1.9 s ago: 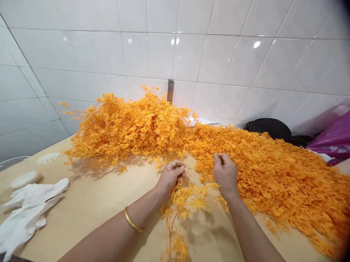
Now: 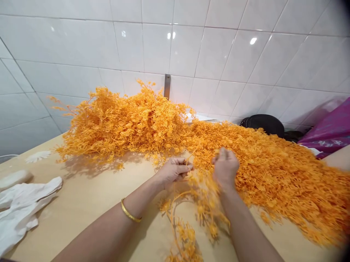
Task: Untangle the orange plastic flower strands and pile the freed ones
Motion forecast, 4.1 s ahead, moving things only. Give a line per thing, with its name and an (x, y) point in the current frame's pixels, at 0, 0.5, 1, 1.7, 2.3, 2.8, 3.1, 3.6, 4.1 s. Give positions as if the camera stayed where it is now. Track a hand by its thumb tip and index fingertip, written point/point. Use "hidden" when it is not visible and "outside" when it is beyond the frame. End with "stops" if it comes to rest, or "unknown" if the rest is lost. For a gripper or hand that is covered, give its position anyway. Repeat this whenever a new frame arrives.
orange plastic flower strand: (192, 207) (201, 175) (192, 188) (188, 197) (194, 201) (189, 199) (191, 201) (190, 197) (188, 190)
left hand: (193, 169)/(190, 170) (185, 144)/(185, 147) (176, 148)/(178, 149) (185, 168)/(180, 168) (191, 170)/(183, 173) (186, 168)/(179, 170) (191, 167)/(185, 171) (182, 163)/(179, 165) (175, 154)/(176, 158)
right hand: (227, 149)/(223, 155) (213, 149)/(208, 156) (212, 149)/(203, 150) (193, 159)/(193, 157) (206, 152)/(207, 162) (187, 163)/(186, 162) (198, 155)/(201, 166) (226, 149)/(222, 149) (190, 160)/(188, 157)

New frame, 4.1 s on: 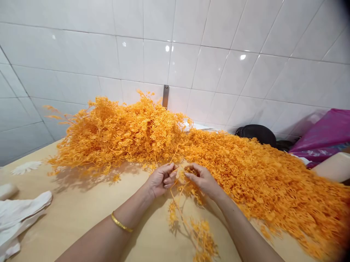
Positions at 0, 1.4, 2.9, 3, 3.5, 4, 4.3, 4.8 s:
orange plastic flower strand: (187, 204) (199, 181) (198, 181) (200, 182) (202, 183) (202, 176) (202, 177) (200, 183)
left hand: (174, 164)/(175, 168) (207, 152)/(204, 157) (202, 148)/(197, 152) (199, 147)/(194, 150) (203, 151)/(197, 154) (193, 143)/(192, 148) (195, 143)/(195, 148) (203, 151)/(198, 156)
right hand: (189, 171)/(186, 168) (206, 143)/(204, 150) (229, 137)/(231, 142) (219, 138)/(220, 139) (219, 138)/(223, 146) (201, 145)/(202, 147) (199, 148)/(203, 150) (204, 144)/(205, 146)

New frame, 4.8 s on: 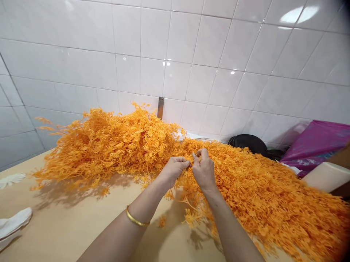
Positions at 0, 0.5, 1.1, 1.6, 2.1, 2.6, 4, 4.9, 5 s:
orange plastic flower strand: (190, 196) (192, 197) (193, 199) (192, 201) (189, 201) (186, 200) (172, 194) (187, 184) (185, 189)
left hand: (193, 162)/(188, 167) (196, 162)/(189, 165) (185, 160)/(184, 156) (194, 162)/(186, 164) (192, 155)/(183, 155) (173, 140)/(174, 146) (173, 147)/(171, 149) (186, 164)/(184, 166) (188, 168)/(184, 169)
right hand: (195, 155)/(195, 157) (196, 154)/(196, 155) (204, 150)/(206, 156) (195, 151)/(198, 160) unknown

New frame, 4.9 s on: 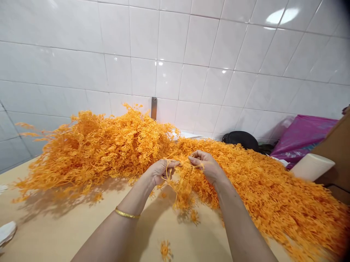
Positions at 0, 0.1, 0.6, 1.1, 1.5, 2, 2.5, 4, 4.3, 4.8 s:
orange plastic flower strand: (182, 183) (181, 188) (181, 189) (182, 190) (181, 190) (181, 191) (181, 191) (178, 189) (175, 188) (171, 184)
left hand: (180, 164)/(179, 165) (182, 168)/(179, 168) (180, 168)/(173, 169) (181, 169)/(179, 171) (181, 171)/(183, 169) (180, 169)/(182, 166) (181, 171)/(184, 170) (188, 166)/(186, 169) (187, 168)/(183, 172) (176, 166)/(175, 169)
right hand: (187, 157)/(190, 160) (191, 153)/(195, 157) (202, 148)/(201, 148) (186, 164)/(184, 163) (188, 157)/(189, 159) (183, 165)/(184, 164) (190, 155)/(189, 155) (200, 147)/(200, 156) (199, 147)/(199, 156) (207, 147)/(209, 147)

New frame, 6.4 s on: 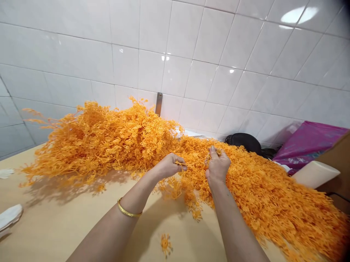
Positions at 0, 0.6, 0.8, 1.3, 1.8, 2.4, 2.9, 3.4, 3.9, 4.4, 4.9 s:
orange plastic flower strand: (179, 185) (173, 180) (169, 177) (182, 183) (181, 185) (181, 184) (181, 184) (183, 189) (179, 183) (183, 184) (185, 184)
left hand: (190, 170)/(185, 174) (182, 171)/(181, 173) (175, 168)/(178, 170) (182, 176)/(181, 179) (183, 173)/(181, 177) (189, 174)/(180, 176) (191, 159)/(182, 162) (190, 162)/(182, 164) (172, 147)/(169, 153) (176, 151)/(175, 156) (177, 146)/(175, 151)
right hand: (211, 146)/(212, 150) (222, 148)/(223, 153) (229, 146)/(227, 152) (185, 165)/(191, 171) (186, 169)/(189, 173) (189, 160)/(192, 167) (200, 142)/(200, 149) (204, 143)/(202, 152) (199, 154)/(202, 149) (179, 157)/(178, 159) (214, 150)/(213, 156)

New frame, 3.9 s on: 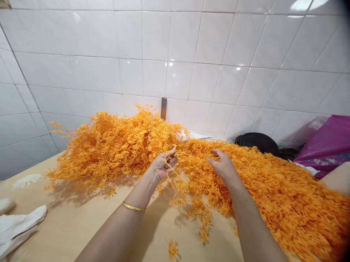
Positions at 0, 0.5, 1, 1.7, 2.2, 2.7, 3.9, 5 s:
orange plastic flower strand: (185, 188) (189, 188) (190, 188) (183, 177) (190, 172) (189, 175) (193, 175) (183, 170)
left hand: (176, 150)/(174, 157) (181, 155)/(179, 159) (181, 149)/(179, 154) (167, 148)/(170, 151) (184, 154)/(188, 159) (186, 156)/(188, 157) (192, 159)/(194, 165) (188, 159)/(182, 164)
right hand: (205, 157)/(208, 151) (183, 160)/(182, 162) (221, 153)/(220, 159) (184, 168)/(187, 172) (195, 154)/(198, 159) (194, 157)/(192, 161) (192, 183)/(188, 175) (190, 160)/(191, 166)

